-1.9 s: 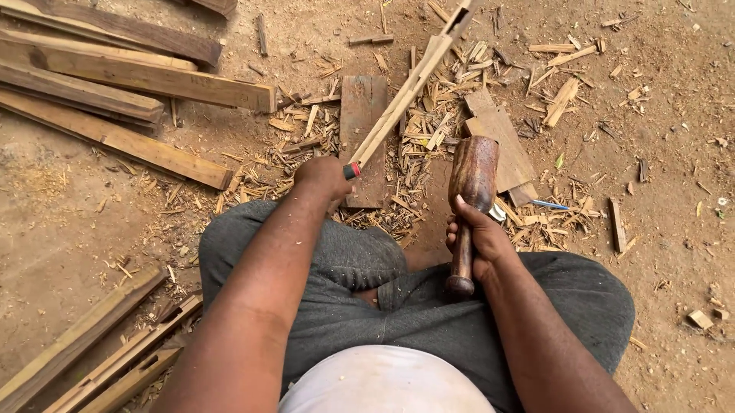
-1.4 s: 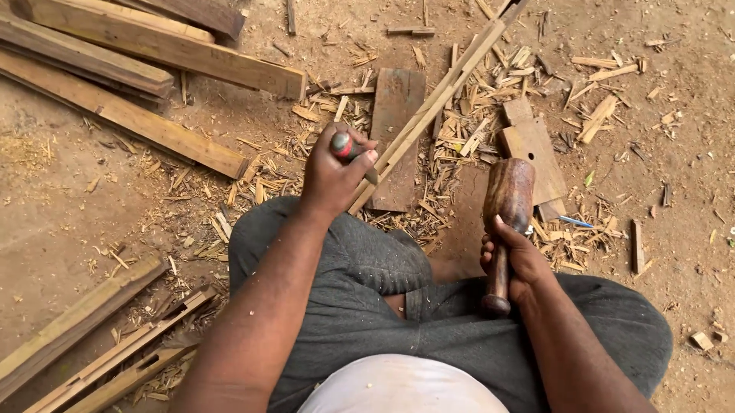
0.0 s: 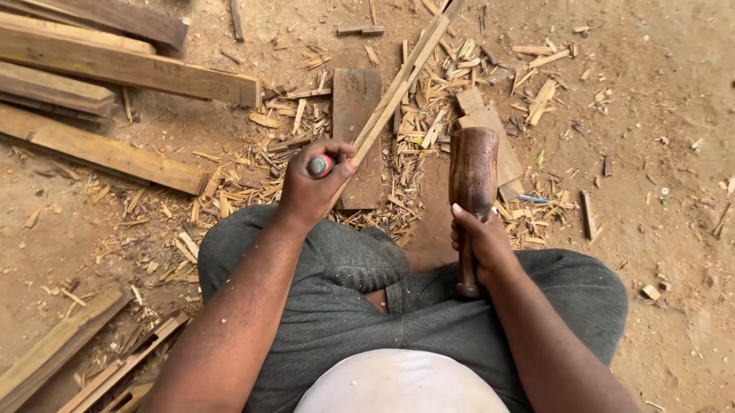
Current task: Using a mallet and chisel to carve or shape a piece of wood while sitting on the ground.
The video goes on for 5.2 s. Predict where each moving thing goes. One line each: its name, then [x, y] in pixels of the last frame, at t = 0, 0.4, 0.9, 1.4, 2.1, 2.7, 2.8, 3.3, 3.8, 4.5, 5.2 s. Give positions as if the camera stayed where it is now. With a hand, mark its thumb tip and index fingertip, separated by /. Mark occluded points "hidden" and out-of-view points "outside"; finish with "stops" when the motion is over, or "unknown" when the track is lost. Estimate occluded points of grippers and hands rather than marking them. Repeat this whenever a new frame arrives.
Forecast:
round wooden mallet: [473, 189] [466, 168] [401, 166] [426, 180] [485, 212] [476, 204] [476, 208] [477, 203] [474, 203] [478, 205] [483, 204]
chisel with red and black handle: [323, 169] [335, 171] [345, 184] [348, 171] [304, 141] [335, 155] [337, 154] [320, 145] [336, 149] [348, 150] [324, 118]
left hand: [355, 164]/[352, 154] [361, 170]/[355, 161] [367, 177]/[367, 159] [380, 170]/[375, 151] [327, 137]/[313, 125] [352, 171]/[339, 162] [353, 167]/[338, 158] [326, 161]/[314, 156] [347, 163]/[337, 155] [356, 168]/[345, 160] [353, 123]/[328, 117]
right hand: [454, 209]/[461, 214] [435, 221]/[462, 182] [422, 214]/[436, 145] [439, 241]/[450, 171] [472, 215]/[472, 224] [470, 209]/[466, 216] [467, 211]/[466, 216] [467, 207]/[465, 214] [466, 209]/[468, 215] [468, 209]/[469, 217] [475, 210]/[475, 217]

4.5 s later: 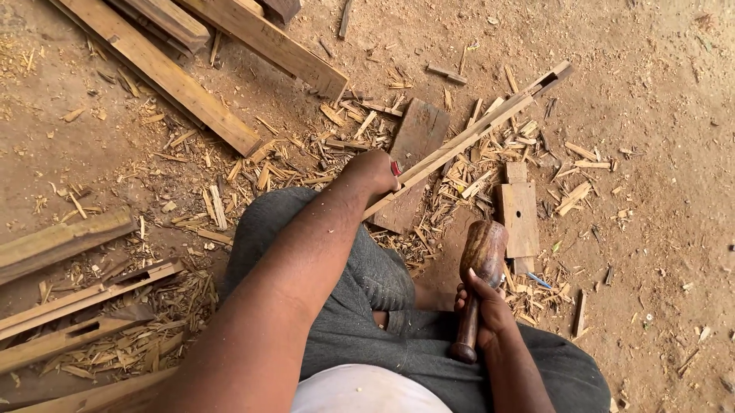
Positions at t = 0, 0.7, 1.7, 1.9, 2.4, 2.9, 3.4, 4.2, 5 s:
round wooden mallet: [480, 273] [485, 275] [470, 288] [499, 258] [472, 220] [472, 245] [456, 289] [449, 273] [482, 183]
chisel with red and black handle: [396, 171] [400, 135] [416, 175] [375, 153] [376, 151] [378, 149] [395, 141] [396, 172] [399, 190]
left hand: [395, 190]/[387, 178] [426, 153]/[401, 136] [439, 190]/[431, 174] [399, 175]/[383, 172] [426, 189]/[429, 173] [409, 150]/[401, 149] [416, 157]/[411, 145] [426, 183]/[426, 176] [419, 201]/[419, 190]
right hand: [472, 273]/[466, 279] [477, 277]/[471, 282] [461, 282]/[461, 289] [470, 274]/[488, 261] [470, 271]/[509, 209] [456, 292]/[489, 243] [449, 289]/[444, 295] [435, 286]/[434, 291] [460, 243]/[516, 186]

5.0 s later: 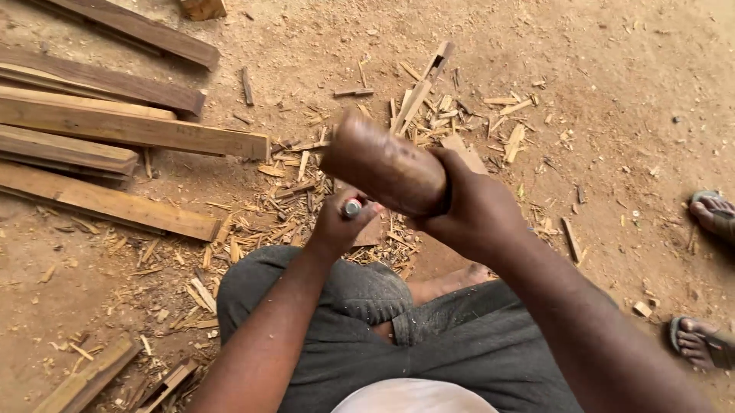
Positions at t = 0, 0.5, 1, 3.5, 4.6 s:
round wooden mallet: [396, 172] [434, 235] [467, 265] [457, 236] [415, 211]
chisel with red and black handle: [353, 210] [327, 204] [338, 208] [367, 217] [98, 25]
pale grooved wooden rail: [404, 117] [404, 117] [404, 117] [433, 165] [386, 178]
left hand: [373, 210]/[368, 200] [335, 187]/[333, 186] [355, 218]/[345, 215] [361, 224]/[352, 202] outside
right hand: [406, 229]/[426, 159] [439, 283]/[454, 237] [452, 269]/[451, 279] [435, 250]/[438, 259] [403, 221]/[401, 226]

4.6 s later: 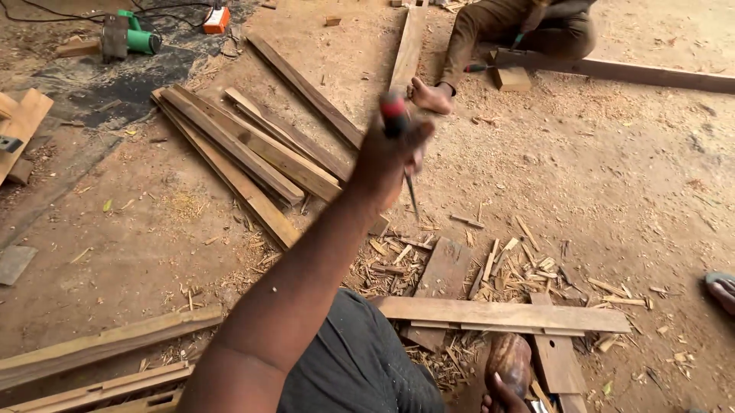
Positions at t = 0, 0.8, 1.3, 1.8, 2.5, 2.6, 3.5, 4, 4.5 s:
round wooden mallet: [510, 369] [513, 372] [511, 376] [550, 357] [545, 353] [506, 345] [523, 399] [517, 396] [514, 381]
chisel with red and black handle: [403, 155] [460, 291] [464, 301] [466, 315] [467, 317] [466, 316] [464, 308] [410, 205] hidden
left hand: [430, 136]/[417, 114] [465, 307]/[471, 294] [461, 317]/[471, 311] [466, 325]/[473, 317] [468, 329]/[473, 320] [466, 327]/[475, 320] [466, 323]/[475, 312] [436, 182]/[412, 158] [450, 120]/[432, 119]
right hand: [492, 372]/[488, 376] [493, 387]/[493, 401] [496, 391]/[490, 399] [504, 403]/[516, 396] [497, 365]/[546, 346] [493, 382]/[531, 360] [505, 405]/outside [499, 406]/outside [493, 388]/[498, 402]

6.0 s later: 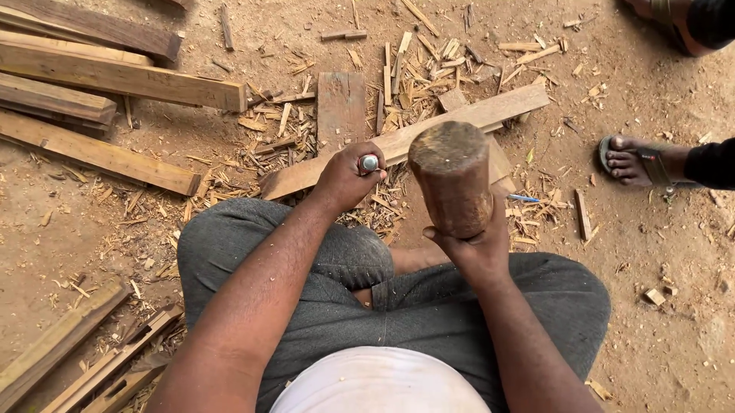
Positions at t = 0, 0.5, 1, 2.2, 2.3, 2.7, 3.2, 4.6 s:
round wooden mallet: [455, 184] [427, 167] [448, 182] [437, 200] [436, 201] [436, 205] [441, 165] [436, 195]
chisel with red and black handle: [369, 165] [371, 174] [366, 164] [360, 165] [359, 165] [357, 172] [367, 169] [313, 128]
left hand: [385, 176]/[379, 168] [388, 183]/[387, 164] [382, 172]/[378, 162] [378, 173]/[373, 168] [377, 173]/[373, 169] [373, 177]/[371, 170] [377, 178]/[372, 170] [336, 135]/[329, 122]
right hand: [425, 232]/[473, 189] [422, 220]/[462, 163] [428, 220]/[456, 200] [421, 218]/[441, 216] [420, 218]/[441, 216] [419, 221]/[435, 221] [416, 228]/[445, 173] [422, 203]/[423, 212]

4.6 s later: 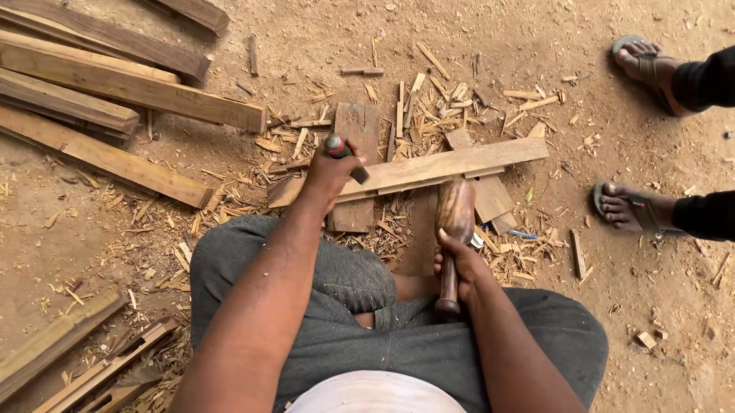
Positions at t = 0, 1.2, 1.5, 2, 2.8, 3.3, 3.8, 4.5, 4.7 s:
round wooden mallet: [454, 229] [471, 225] [474, 215] [488, 213] [511, 210] [490, 229] [480, 234] stops
chisel with red and black handle: [347, 158] [448, 218] [449, 213] [464, 214] [487, 215] [469, 243] [459, 250] stops
pale grooved wooden rail: [411, 172] [395, 150] [271, 106] outside outside outside stops
long golden-brown wooden rail: [80, 147] [80, 147] [80, 147] [80, 147] [80, 147] [77, 167] [71, 172] [176, 184] [176, 187]
left hand: [368, 166]/[362, 154] [364, 169]/[336, 145] [239, 134]/[211, 127] [31, 358]/[70, 356] [145, 376]/[141, 372] [230, 244]/[227, 200] [237, 246]/[233, 228] [426, 233]/[406, 232] [427, 231]/[406, 227]
right hand: [440, 236]/[440, 245] [456, 226]/[445, 227] [456, 218]/[444, 224] unknown

